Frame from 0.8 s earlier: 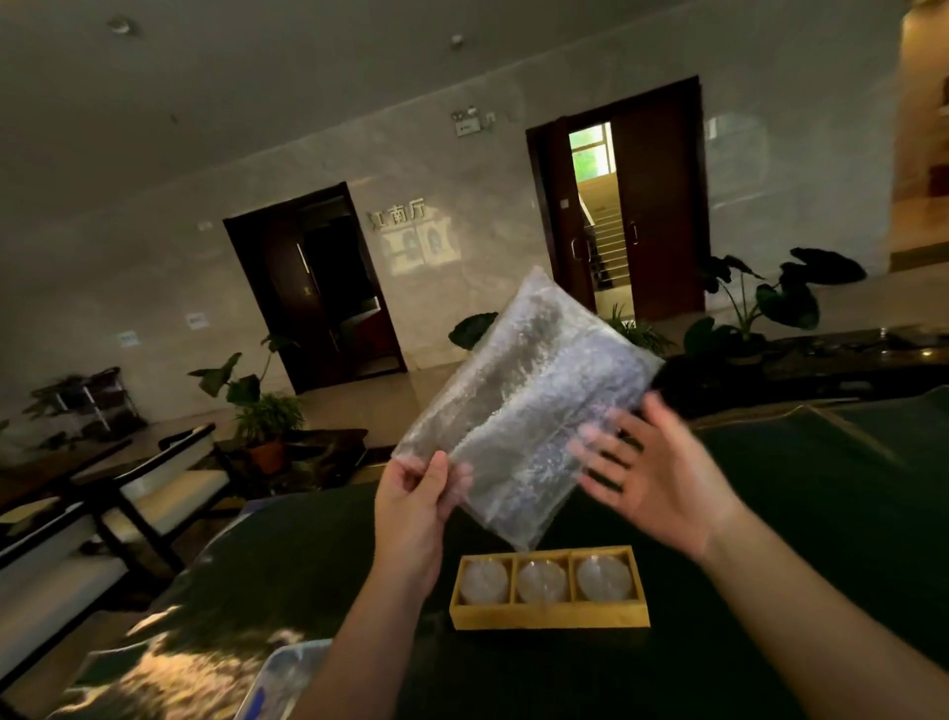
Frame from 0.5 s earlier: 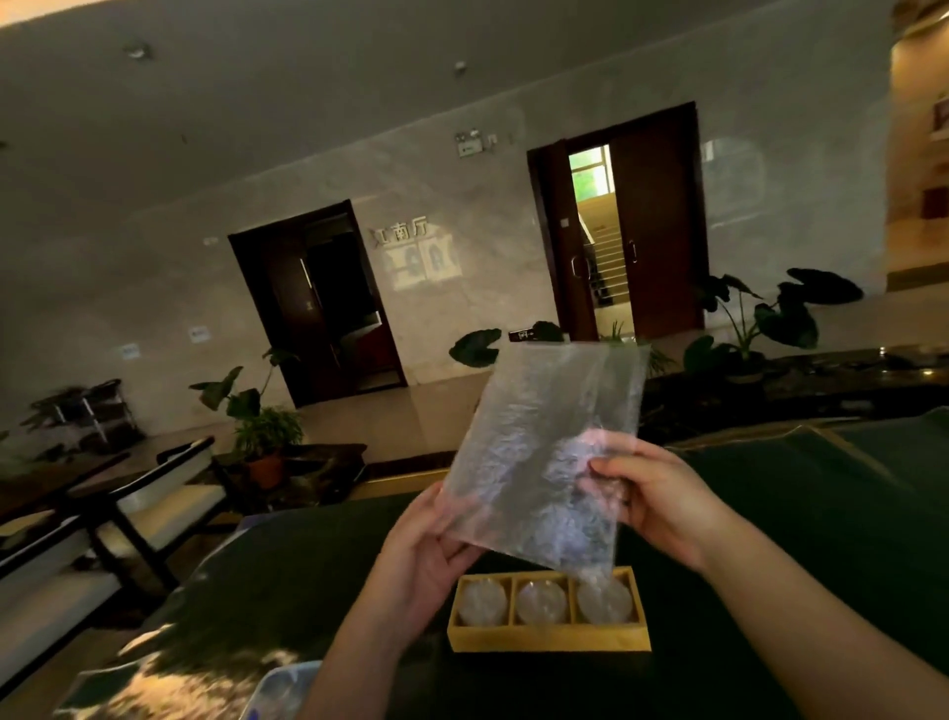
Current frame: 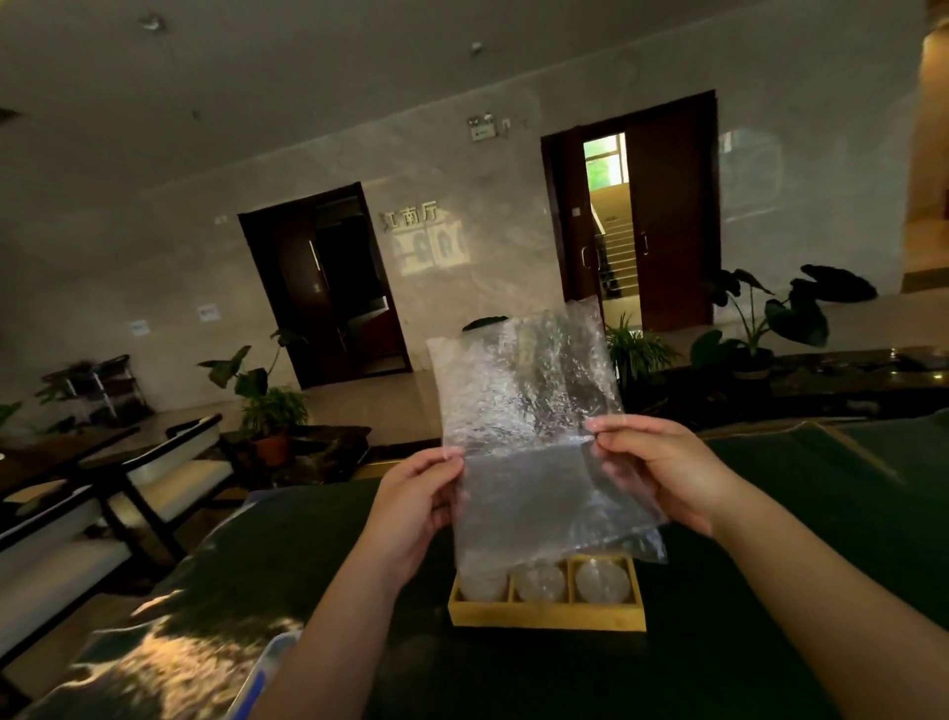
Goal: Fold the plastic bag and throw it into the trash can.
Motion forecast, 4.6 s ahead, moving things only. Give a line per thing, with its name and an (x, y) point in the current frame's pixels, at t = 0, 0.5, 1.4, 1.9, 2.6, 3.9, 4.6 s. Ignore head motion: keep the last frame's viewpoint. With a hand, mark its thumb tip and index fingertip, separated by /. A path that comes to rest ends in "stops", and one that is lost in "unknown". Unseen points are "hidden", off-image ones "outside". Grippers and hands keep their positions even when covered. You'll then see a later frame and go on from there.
clear plastic bag: (537, 436) (540, 447) (534, 438) (571, 486) (558, 471) (531, 469) (485, 529)
left hand: (461, 463)/(474, 454) (447, 450)/(456, 417) (491, 473)/(475, 445) (487, 456)/(487, 451) (499, 467)/(507, 465) (526, 481)/(485, 437) (471, 555)/(474, 536)
right hand: (601, 442)/(584, 429) (610, 432)/(592, 407) (604, 428)/(594, 410) (627, 440)/(601, 424) (588, 474)/(567, 449) (574, 455)/(572, 418) (524, 539)/(517, 519)

